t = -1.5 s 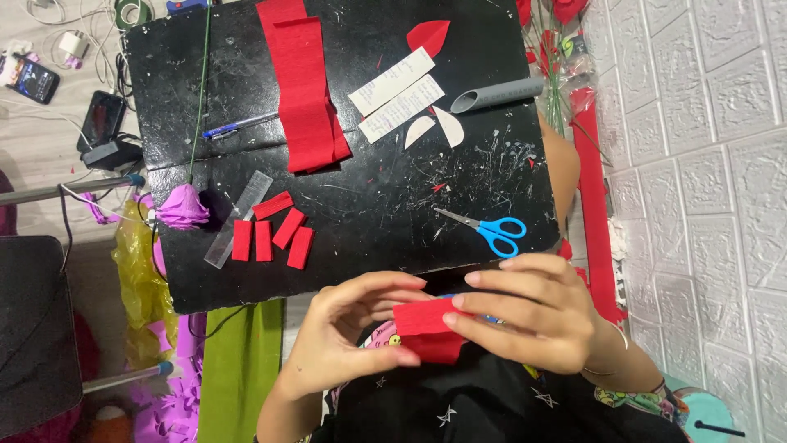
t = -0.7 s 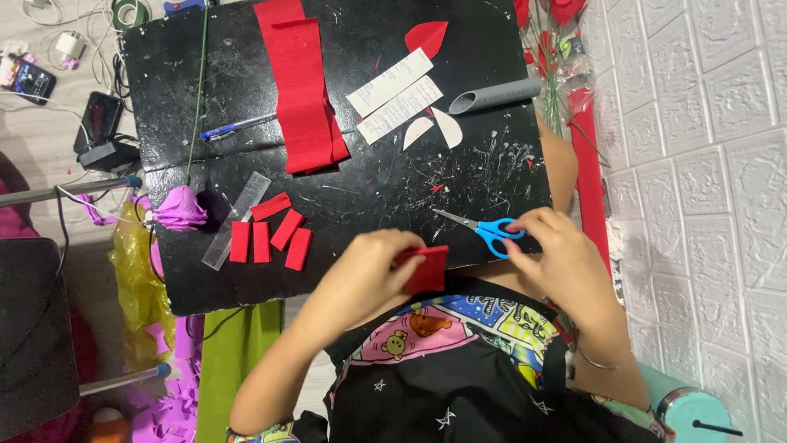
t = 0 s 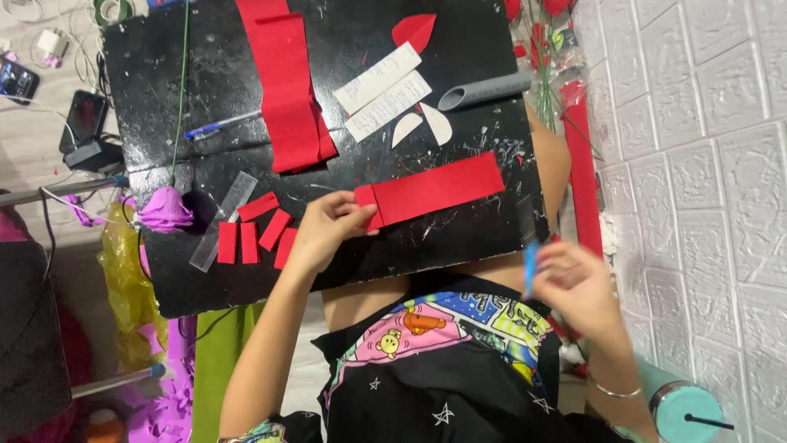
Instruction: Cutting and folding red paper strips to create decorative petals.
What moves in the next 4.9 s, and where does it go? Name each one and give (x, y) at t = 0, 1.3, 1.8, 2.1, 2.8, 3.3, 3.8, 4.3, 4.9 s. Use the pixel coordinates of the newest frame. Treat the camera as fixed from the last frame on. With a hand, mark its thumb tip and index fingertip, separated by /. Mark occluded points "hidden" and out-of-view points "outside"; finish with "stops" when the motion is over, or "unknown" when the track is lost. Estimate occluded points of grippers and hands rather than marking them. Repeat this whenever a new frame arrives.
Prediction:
blue-handled scissors: (530, 252) (396, 288) (396, 285) (394, 286) (435, 224) (441, 224) (520, 189) (509, 192) (509, 192)
shorter red paper strip: (430, 190) (419, 213) (423, 218) (423, 218) (419, 226) (419, 226) (429, 218) (368, 316) (409, 336)
small folded red paper piece: hidden hidden hidden hidden (354, 266) (296, 198) (303, 196) stops
left hand: (374, 211)/(367, 204) (366, 248)/(361, 241) (373, 260)/(369, 250) (373, 265)/(368, 252) (369, 277)/(368, 260) (305, 210)/(295, 197) (399, 263)/(371, 240) (340, 327)/(328, 290) (376, 339)/(388, 327)
right hand: (520, 281)/(525, 261) (400, 301)/(405, 303) (394, 299)/(400, 300) (392, 299)/(397, 299) (451, 238)/(455, 231) (456, 238)/(463, 228) (527, 212)/(541, 206) (457, 379)/(433, 368) (432, 348)/(429, 294)

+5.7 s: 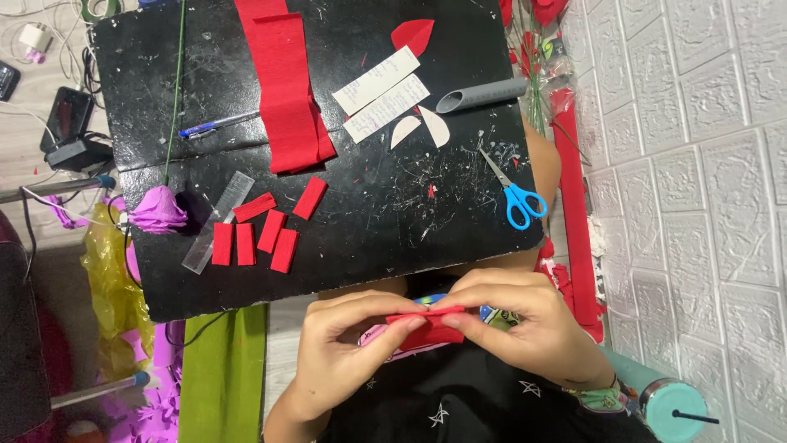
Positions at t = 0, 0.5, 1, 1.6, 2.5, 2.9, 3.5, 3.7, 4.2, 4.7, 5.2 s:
shorter red paper strip: (425, 329) (428, 341) (428, 330) (427, 308) (432, 304) (430, 301) (430, 313) (427, 310) (431, 298) (425, 310) (364, 281)
left hand: (415, 327)/(418, 312) (415, 326)/(420, 312) (414, 333)/(416, 313) (396, 322)/(411, 268) (415, 318)/(418, 296) (412, 310)/(409, 296) (401, 335)/(406, 266) (417, 346)/(410, 265) (418, 311)/(407, 266) (411, 347)/(410, 272) (340, 279)/(325, 247)
right hand: (445, 326)/(435, 313) (443, 336)/(444, 321) (441, 326)/(438, 313) (453, 315)/(446, 299) (440, 330)/(440, 290) (450, 309)/(443, 289) (458, 320)/(452, 315) (455, 313)/(445, 304) (449, 304)/(445, 293) (452, 322)/(442, 311) (406, 366)/(389, 362)

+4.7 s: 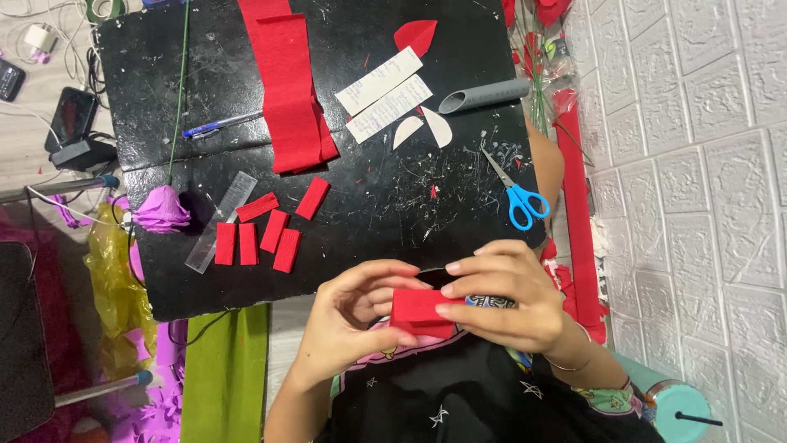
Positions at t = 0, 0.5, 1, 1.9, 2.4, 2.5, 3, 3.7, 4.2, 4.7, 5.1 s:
blue-handled scissors: (516, 194) (516, 194) (516, 194) (516, 194) (516, 194) (516, 194) (516, 194) (516, 194) (516, 194) (529, 201) (480, 276)
shorter red paper strip: (425, 310) (364, 280) (377, 311) (413, 332) (411, 311) (419, 314) (417, 299) (416, 313) (409, 298) (407, 256) (409, 248)
left hand: (411, 347)/(409, 271) (339, 279)/(325, 247) (359, 305)/(339, 293) (396, 356)/(393, 307) (396, 327)/(395, 300) (404, 332)/(406, 306) (400, 307)/(408, 287) (394, 320)/(381, 294) (402, 315)/(389, 262) (399, 262)/(403, 239) (408, 263)/(397, 234)
right hand: (452, 322)/(442, 311) (405, 367)/(388, 362) (360, 331)/(354, 325) (442, 334)/(439, 320) (455, 342)/(430, 283) (433, 328)/(431, 308) (440, 288)/(425, 276) (407, 298)/(398, 297) (416, 320)/(409, 319) (535, 220)/(543, 213) (468, 301)/(473, 272)

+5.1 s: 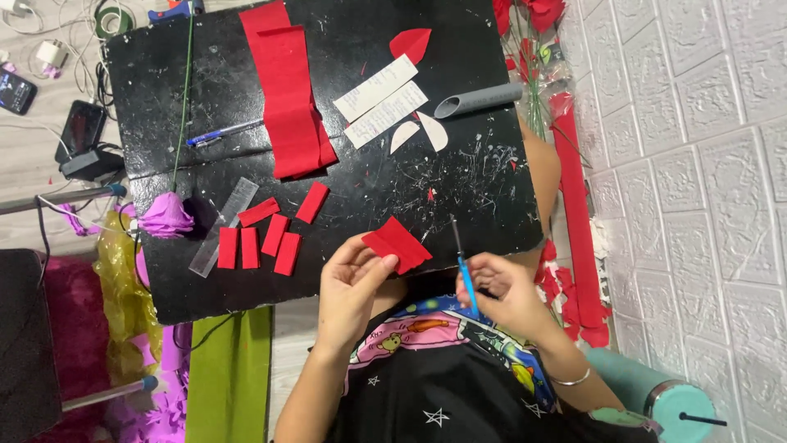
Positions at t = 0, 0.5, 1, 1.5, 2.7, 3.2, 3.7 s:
blue-handled scissors: (465, 271) (439, 299) (438, 299) (437, 294) (431, 292) (436, 250) (471, 220)
shorter red paper strip: (397, 245) (396, 248) (397, 248) (397, 248) (403, 259) (386, 259) (217, 268)
left hand: (396, 260)/(385, 232) (396, 269)/(383, 236) (399, 271)/(384, 236) (398, 272)/(383, 239) (406, 277)/(390, 246) (398, 271)/(385, 242) (222, 278)/(204, 266)
right hand: (458, 299)/(463, 270) (439, 327)/(435, 303) (433, 321)/(438, 301) (442, 313)/(445, 299) (426, 315)/(433, 300) (449, 275)/(445, 269) (484, 238)/(488, 226)

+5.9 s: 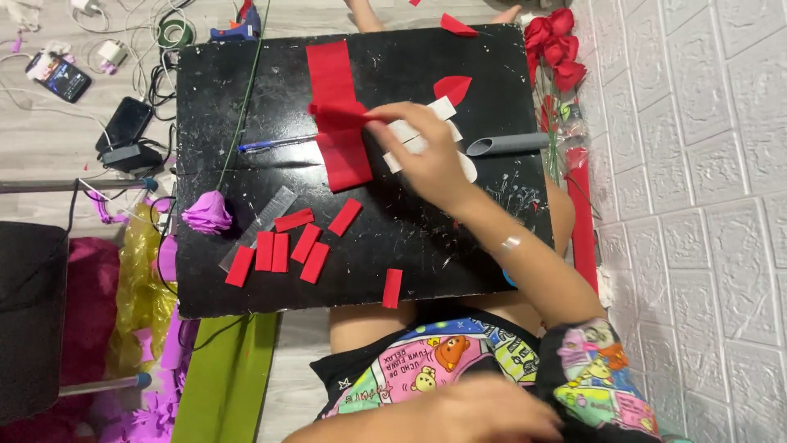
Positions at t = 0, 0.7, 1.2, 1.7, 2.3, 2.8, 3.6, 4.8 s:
long red crepe paper strip: (341, 116) (462, 338) (480, 312) (522, 271) (467, 262) (452, 257) (444, 268) (501, 299)
left hand: (517, 442)/(547, 430) (454, 384)/(443, 333) (458, 341)/(459, 323) (397, 314)/(404, 306) (347, 277)/(340, 272) (317, 239)/(324, 259) (205, 264)/(213, 267) (459, 312)/(496, 284)
right hand: (373, 131)/(369, 117) (481, 357)/(468, 295) (463, 359)/(464, 291) (622, 239)/(635, 214) (619, 211)/(595, 236) (584, 211)/(576, 239) (668, 212)/(661, 237) (540, 331)/(530, 308)

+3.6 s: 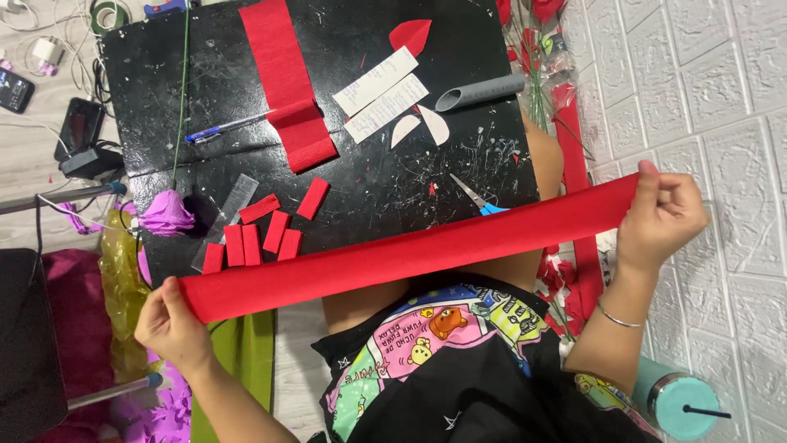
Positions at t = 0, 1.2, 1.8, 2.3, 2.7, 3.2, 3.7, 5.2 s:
long red crepe paper strip: (412, 255) (446, 300) (444, 306) (447, 301) (443, 295) (445, 288) (441, 289) (422, 295)
left hand: (168, 282)/(179, 283) (415, 311)/(448, 279) (427, 332)/(438, 282) (430, 307)/(443, 289) (438, 306)/(448, 291) (432, 303)/(442, 283) (416, 302)/(429, 262) (423, 316)/(428, 297)
right hand: (649, 162)/(645, 189) (498, 325)/(482, 305) (501, 340)/(483, 322) (488, 337)/(483, 284) (475, 310)/(478, 291) (472, 300)/(468, 286) (480, 307)/(477, 294) (462, 311)/(448, 298)

